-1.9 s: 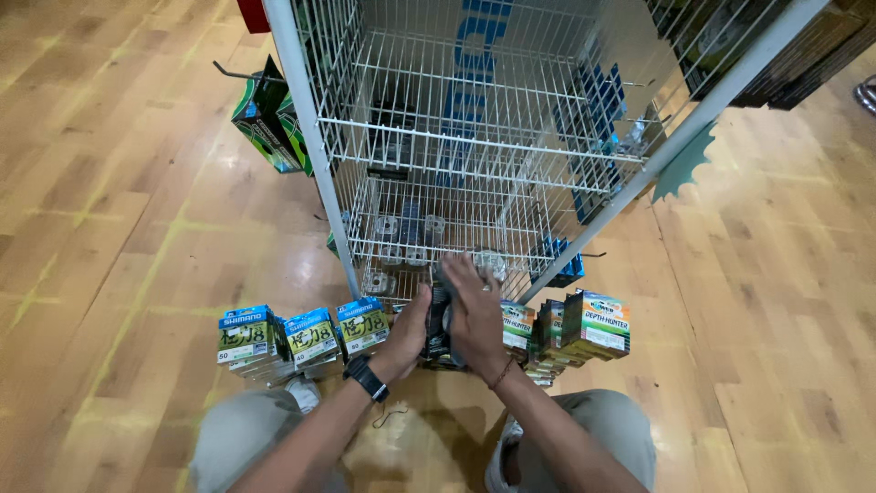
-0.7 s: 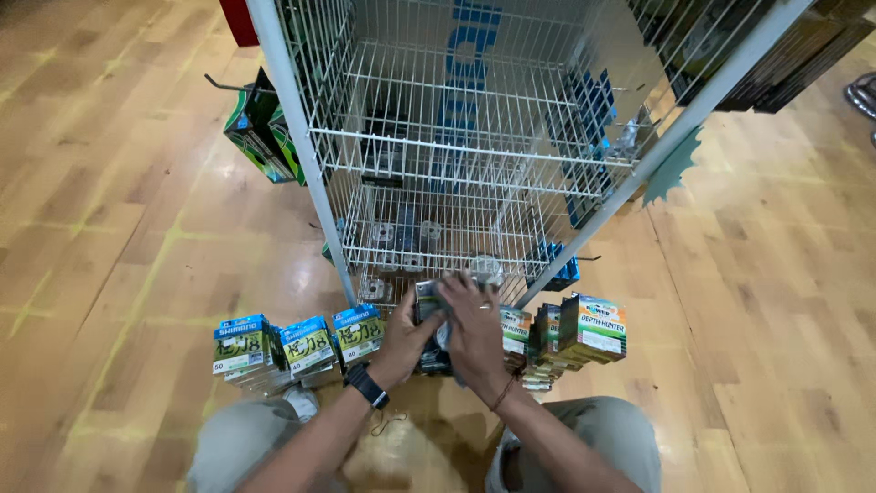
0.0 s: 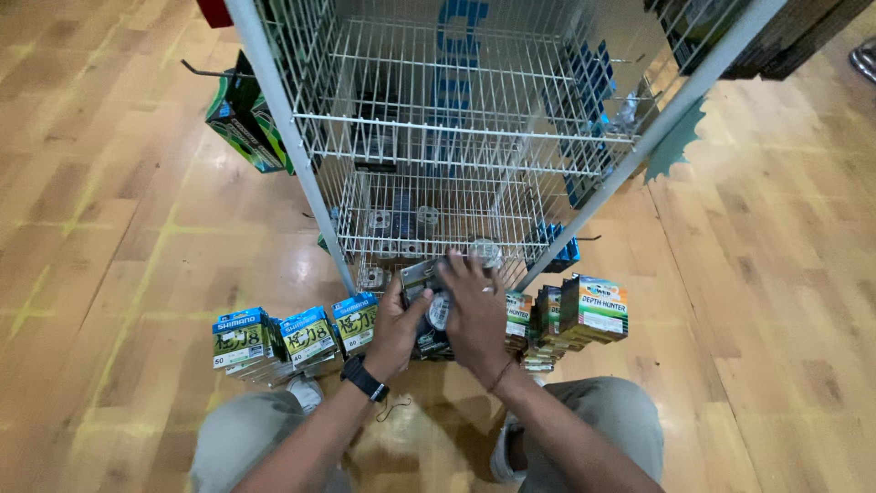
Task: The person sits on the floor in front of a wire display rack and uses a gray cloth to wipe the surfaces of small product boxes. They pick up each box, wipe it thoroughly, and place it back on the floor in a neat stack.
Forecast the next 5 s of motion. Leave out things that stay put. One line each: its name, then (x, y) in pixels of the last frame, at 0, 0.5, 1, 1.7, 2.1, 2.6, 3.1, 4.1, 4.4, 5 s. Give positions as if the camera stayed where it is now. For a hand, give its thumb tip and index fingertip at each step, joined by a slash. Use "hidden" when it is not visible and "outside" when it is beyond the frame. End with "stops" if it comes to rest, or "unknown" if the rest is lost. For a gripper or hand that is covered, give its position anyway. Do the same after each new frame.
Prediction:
gray cloth: (452, 285) (469, 307) (481, 271) (488, 299) (479, 315) (470, 297) (477, 292) (448, 281) (458, 280) (477, 292)
dark fishing line box with round window: (428, 294) (424, 287) (459, 296) (456, 274) (450, 268) (455, 286) (425, 270) (432, 287) (419, 277) (435, 307)
left hand: (428, 289)/(422, 259) (385, 278)/(394, 266) (465, 309)/(450, 255) (445, 305)/(479, 282) (453, 307)/(487, 281) (459, 298)/(465, 265) (383, 258)/(412, 266) (416, 283)/(427, 288) (392, 269)/(401, 291) (418, 277)/(429, 266)
right hand: (454, 286)/(436, 267) (419, 333)/(392, 313) (464, 278)/(470, 244) (494, 290)/(487, 274) (494, 285)/(485, 290) (480, 262)/(486, 229) (417, 318)/(401, 288) (439, 281)/(440, 260) (444, 280)/(443, 271) (468, 280)/(469, 272)

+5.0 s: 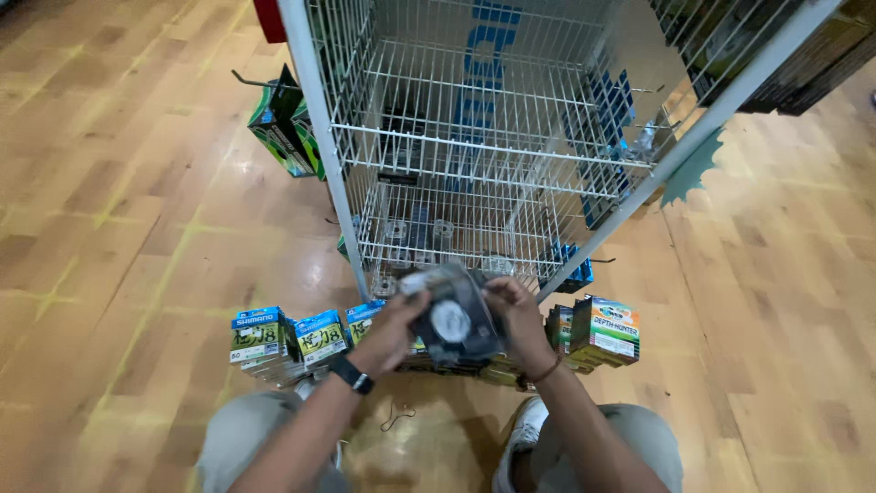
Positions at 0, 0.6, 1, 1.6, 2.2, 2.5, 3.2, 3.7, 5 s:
gray cloth: (490, 304) (410, 298) (389, 291) (343, 263) (351, 269) (373, 299) (400, 341) (419, 319) (441, 342)
dark fishing line box with round window: (450, 315) (424, 302) (432, 279) (405, 170) (406, 176) (396, 160) stops
black and silver Power Pro box: (460, 335) (460, 335) (460, 335) (460, 335) (460, 335) (460, 335) (460, 335) (457, 332) (434, 278)
left hand: (435, 284)/(445, 275) (405, 284)/(417, 276) (388, 280)/(383, 255) (321, 245)/(321, 241) (340, 246)/(341, 252) (379, 259)/(371, 271) (437, 333)/(416, 317) (434, 304)/(437, 303) (413, 281)/(435, 273)
right hand: (482, 292)/(483, 284) (405, 327)/(425, 284) (453, 267)/(445, 273) (418, 181)/(438, 171) (423, 195)/(443, 188) (439, 204)/(439, 201) (448, 359)/(467, 351) (465, 337)/(480, 351) (437, 309)/(434, 289)

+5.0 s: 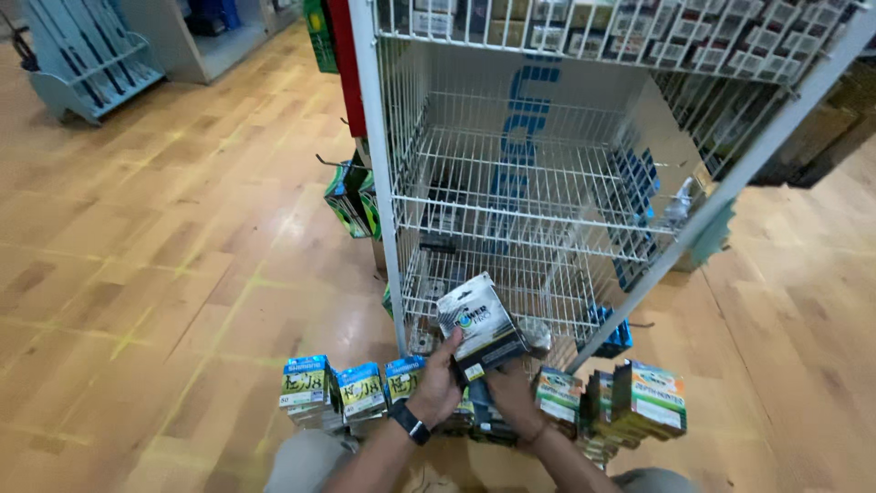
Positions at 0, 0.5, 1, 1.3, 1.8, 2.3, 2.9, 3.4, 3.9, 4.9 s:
gray cloth: (482, 393) (536, 343) (517, 342) (515, 339) (492, 342) (497, 339) (490, 347) (522, 329) (507, 342) (516, 333)
black and silver Power Pro box: (479, 326) (474, 305) (489, 324) (488, 326) (491, 328) (489, 331) (485, 330) (493, 335) (489, 337) (483, 335)
left hand: (458, 330)/(479, 324) (473, 312)/(448, 304) (495, 345)/(465, 331) (478, 350)/(482, 317) (472, 350)/(482, 317) (473, 352)/(484, 318) (471, 350)/(479, 320) (486, 356)/(485, 325) (477, 356)/(483, 322) (480, 348)/(478, 320)
right hand: (479, 360)/(476, 341) (530, 325)/(540, 321) (507, 335)/(504, 319) (498, 340)/(486, 339) (487, 353)/(471, 349) (506, 338)/(489, 334) (489, 351)/(470, 345) (519, 334)/(503, 329) (511, 342)/(490, 333) (501, 342)/(498, 330)

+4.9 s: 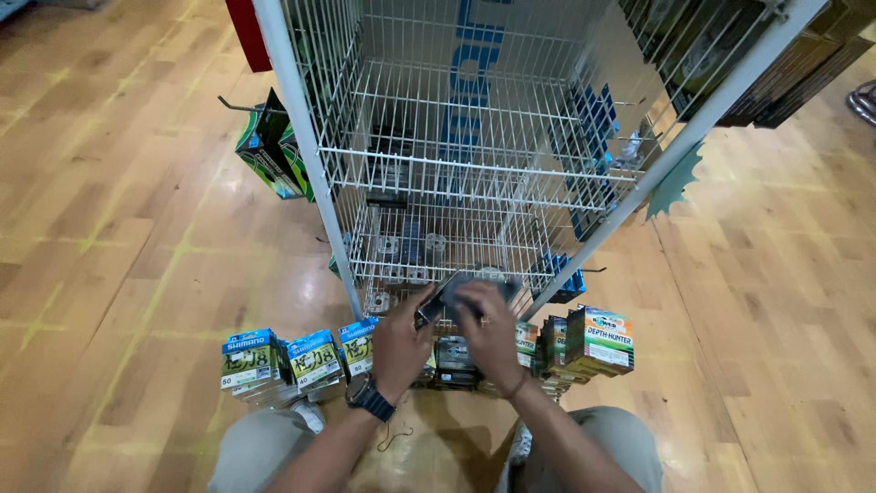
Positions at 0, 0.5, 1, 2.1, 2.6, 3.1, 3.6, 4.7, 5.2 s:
gray cloth: (472, 292) (461, 301) (459, 299) (462, 323) (462, 310) (455, 313) (473, 307) (499, 290) (457, 309)
black and silver Power Pro box: (435, 301) (434, 300) (434, 303) (446, 324) (443, 316) (439, 321) (444, 314) (443, 296) (439, 306)
left hand: (435, 311)/(431, 281) (429, 318)/(428, 289) (420, 325)/(432, 291) (452, 338)/(456, 318) (448, 334)/(452, 305) (452, 331)/(455, 299) (455, 327)/(454, 307) (448, 309)/(430, 277) (440, 316)/(446, 281)
right hand: (457, 302)/(453, 290) (448, 320)/(431, 311) (436, 324)/(423, 314) (456, 319)/(451, 315) (451, 301)/(453, 293) (441, 307)/(438, 298) (459, 294)/(459, 286) (511, 274)/(511, 263) (448, 302)/(447, 296)

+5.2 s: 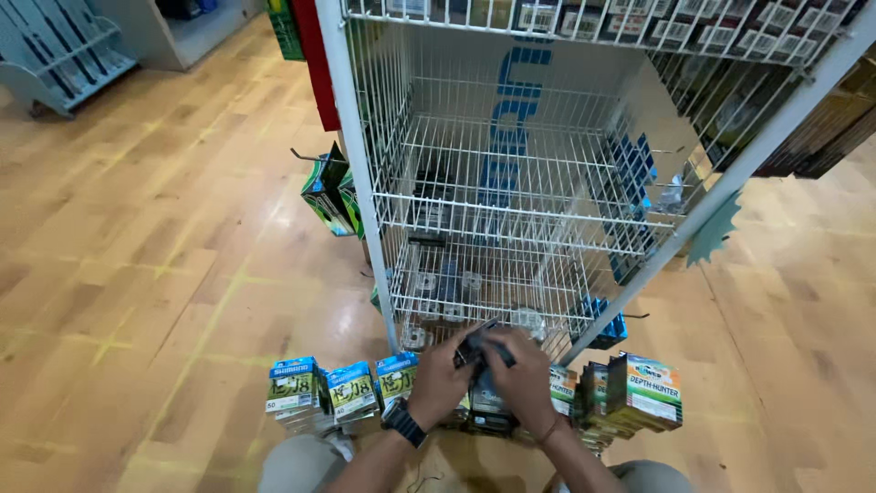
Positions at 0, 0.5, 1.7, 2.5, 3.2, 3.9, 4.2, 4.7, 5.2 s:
gray cloth: (491, 351) (505, 353) (523, 340) (527, 358) (527, 337) (495, 357) (517, 334) (532, 348) (500, 351)
black and silver Power Pro box: (474, 346) (477, 349) (488, 367) (488, 362) (491, 364) (475, 357) (487, 340) (475, 350) (482, 332)
left hand: (474, 357)/(481, 322) (485, 361)/(487, 334) (490, 366)/(484, 340) (490, 375)/(490, 347) (486, 375)/(490, 347) (486, 368)/(494, 361) (471, 376)/(482, 328) (469, 345)/(456, 316) (457, 329)/(487, 338)
right hand: (483, 343)/(482, 337) (495, 338)/(497, 329) (506, 333)/(504, 322) (519, 336)/(512, 328) (518, 328)/(519, 322) (474, 352)/(473, 348) (469, 362)/(461, 363) (534, 321)/(533, 311) (457, 356)/(456, 340)

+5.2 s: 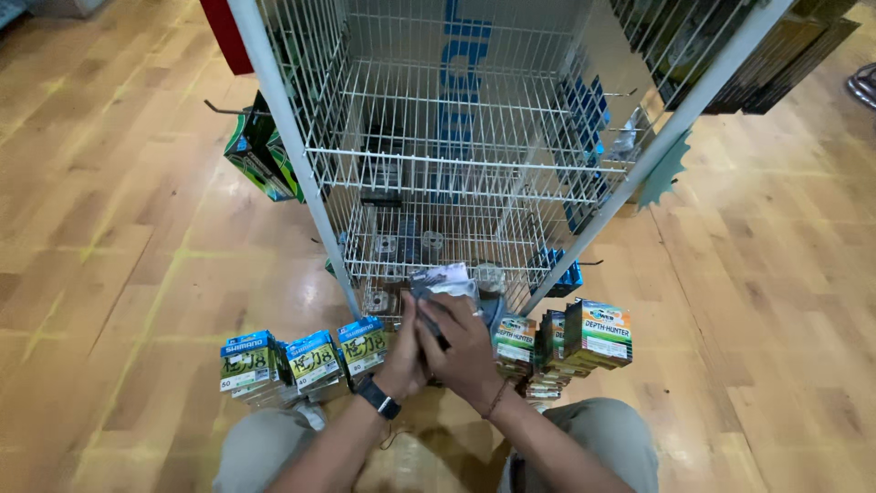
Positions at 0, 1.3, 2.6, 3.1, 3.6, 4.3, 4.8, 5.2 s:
gray cloth: (458, 310) (463, 291) (448, 282) (474, 311) (449, 315) (445, 314) (442, 300) (434, 346)
black and silver Power Pro box: (441, 292) (441, 299) (425, 287) (411, 280) (409, 283) (423, 303) (423, 305) (415, 296)
left hand: (414, 291)/(447, 296) (437, 307)/(449, 298) (409, 281)/(400, 280) (387, 274)/(375, 288) (390, 262)/(385, 273) (404, 278)/(422, 291) (406, 279)/(419, 288) (394, 278)/(411, 281)
right hand: (415, 318)/(413, 302) (468, 286)/(460, 271) (455, 287)/(441, 270) (443, 324)/(422, 319) (440, 320)/(423, 332) (452, 313)/(441, 297) (449, 304)/(440, 294) (441, 327)/(434, 312)

